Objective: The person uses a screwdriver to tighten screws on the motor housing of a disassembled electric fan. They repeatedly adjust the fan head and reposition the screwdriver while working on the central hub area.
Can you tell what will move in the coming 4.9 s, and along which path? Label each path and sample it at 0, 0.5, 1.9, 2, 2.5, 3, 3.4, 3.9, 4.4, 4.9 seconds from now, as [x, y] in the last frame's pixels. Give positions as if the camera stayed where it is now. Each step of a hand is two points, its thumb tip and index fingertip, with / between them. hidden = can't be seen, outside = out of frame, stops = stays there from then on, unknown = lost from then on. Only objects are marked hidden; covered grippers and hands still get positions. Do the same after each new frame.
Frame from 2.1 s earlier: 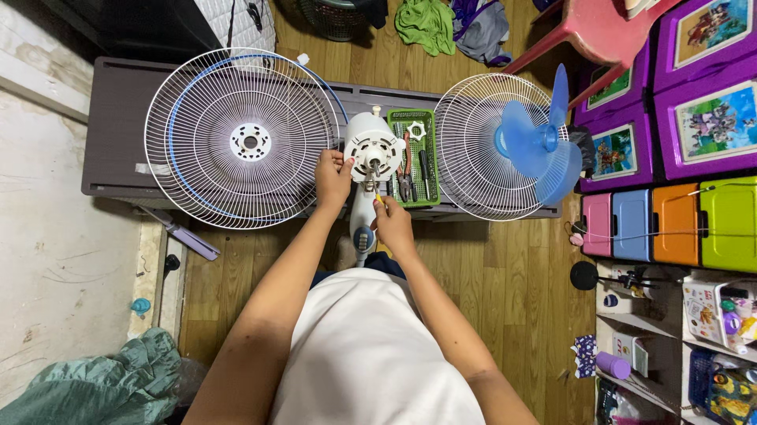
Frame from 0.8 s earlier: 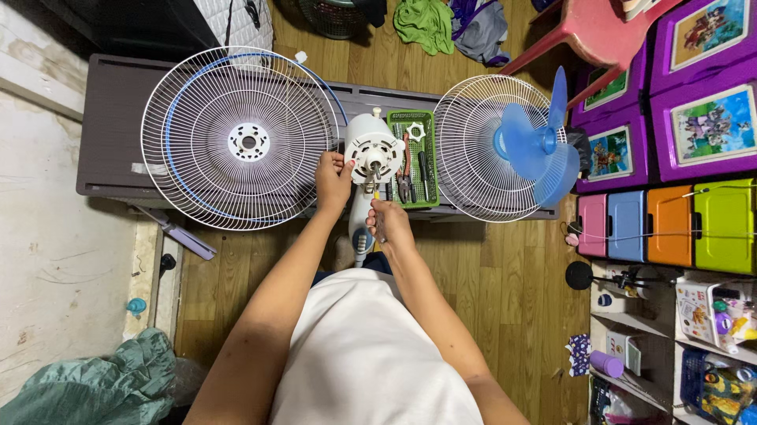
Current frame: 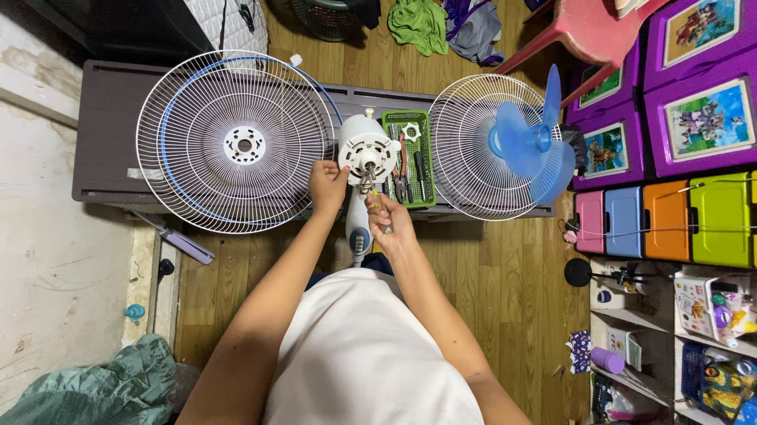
left hand: [348, 166]/[335, 165] [371, 183]/[379, 190] [373, 183]/[378, 187] [372, 183]/[378, 186] [369, 186]/[376, 187] [369, 185]/[378, 187] [368, 186]/[375, 187] [370, 186]/[372, 189] [369, 184]/[372, 189] [339, 163]/[354, 160]
right hand: [383, 195]/[376, 197] [380, 194]/[374, 194] [374, 213]/[383, 214] [373, 207]/[375, 213] [371, 211]/[381, 216] [380, 200]/[369, 211] [369, 204]/[372, 212] [368, 208]/[376, 213] [369, 202]/[368, 213] [378, 204]/[384, 212]

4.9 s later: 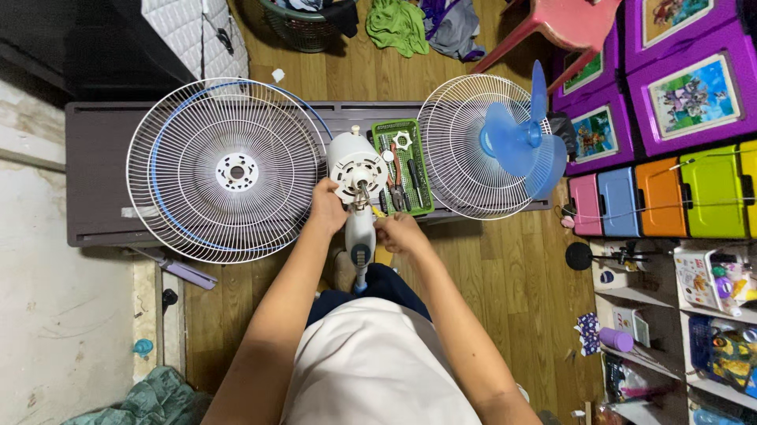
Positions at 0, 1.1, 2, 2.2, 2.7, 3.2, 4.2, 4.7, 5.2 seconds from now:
left hand: [334, 183]/[348, 176] [352, 149]/[369, 163] stops
right hand: [377, 220]/[384, 227] [386, 210]/[378, 225] [372, 216]/[379, 219] [375, 214]/[375, 231] [367, 229]/[366, 235] [376, 228]/[389, 219] [382, 230]/[388, 222] [373, 222]/[382, 229] [379, 216]/[369, 229]

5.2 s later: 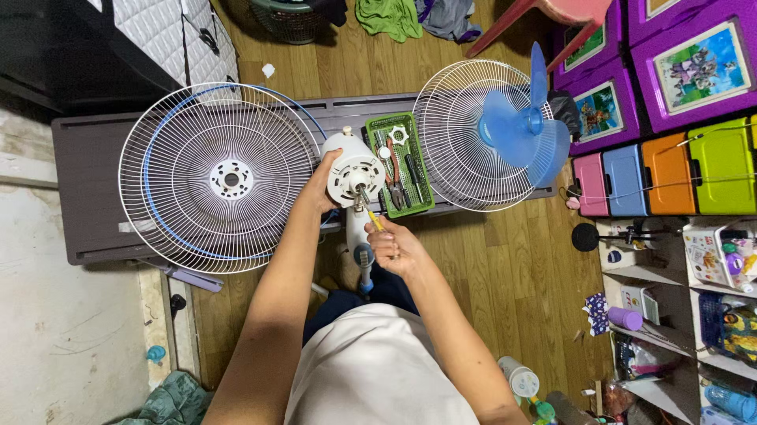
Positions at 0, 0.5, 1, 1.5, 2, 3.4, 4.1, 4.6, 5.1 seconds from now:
right hand: [377, 218]/[367, 232] [380, 229]/[388, 230] [372, 218]/[366, 235] [375, 226]/[383, 225] [376, 212]/[376, 232] [380, 212]/[375, 225] [367, 223]/[375, 228] [377, 218]/[373, 229] [373, 226]/[382, 225]

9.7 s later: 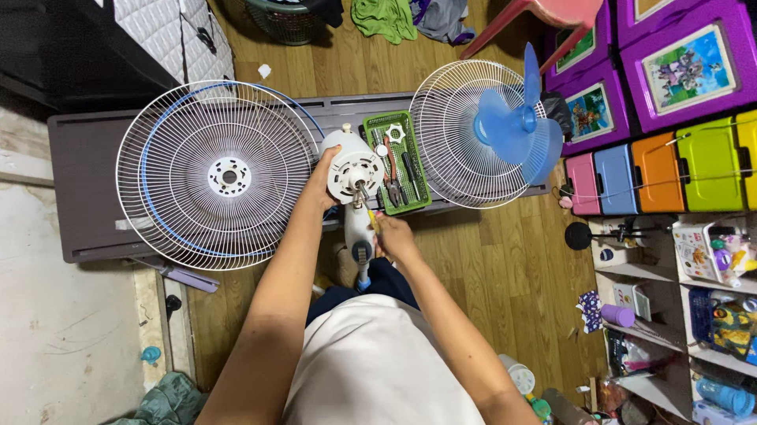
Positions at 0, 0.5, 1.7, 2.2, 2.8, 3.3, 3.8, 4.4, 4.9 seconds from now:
yellow-handled screwdriver: [371, 216] [375, 211] [373, 224] [428, 205] [393, 171] [382, 173] [381, 178] [418, 166] [398, 189]
left hand: [338, 149]/[356, 158] [338, 150]/[359, 158] [335, 147]/[359, 156] [324, 154]/[341, 162] [329, 182]/[332, 178] [325, 172]/[340, 179] [328, 186]/[332, 178] [340, 167]/[330, 176] [345, 160]/[323, 171]
right hand: [377, 214]/[373, 225] [389, 227]/[387, 216] [381, 221]/[360, 232] [425, 199]/[421, 204] [393, 177]/[393, 171] [388, 176]/[391, 175] [393, 175]/[392, 176] [402, 171]/[403, 168] [377, 193]/[379, 190]

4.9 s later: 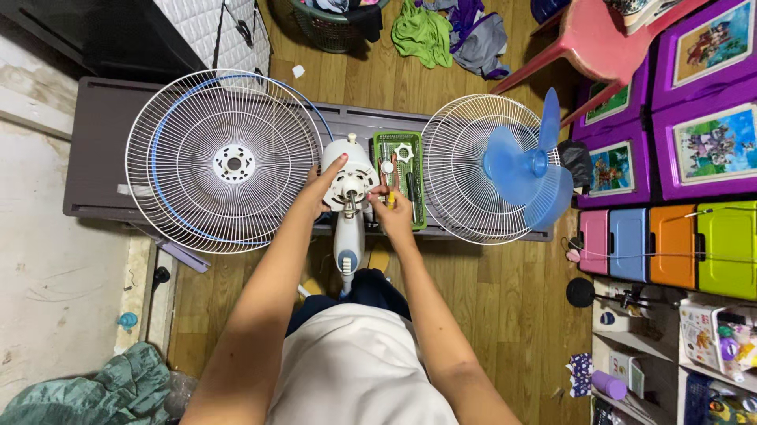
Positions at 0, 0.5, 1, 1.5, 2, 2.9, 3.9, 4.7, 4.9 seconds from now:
yellow-handled screwdriver: [392, 198] [384, 196] [388, 188] [389, 191] [387, 191] [389, 216] [379, 213] [380, 219] [376, 211]
right hand: [370, 197]/[372, 194] [367, 194]/[372, 191] [365, 190]/[371, 191] [367, 193]/[371, 195] [366, 190]/[370, 196] [386, 223]/[391, 217] [381, 229]/[386, 213] [377, 223]/[380, 216] [375, 219]/[381, 213]

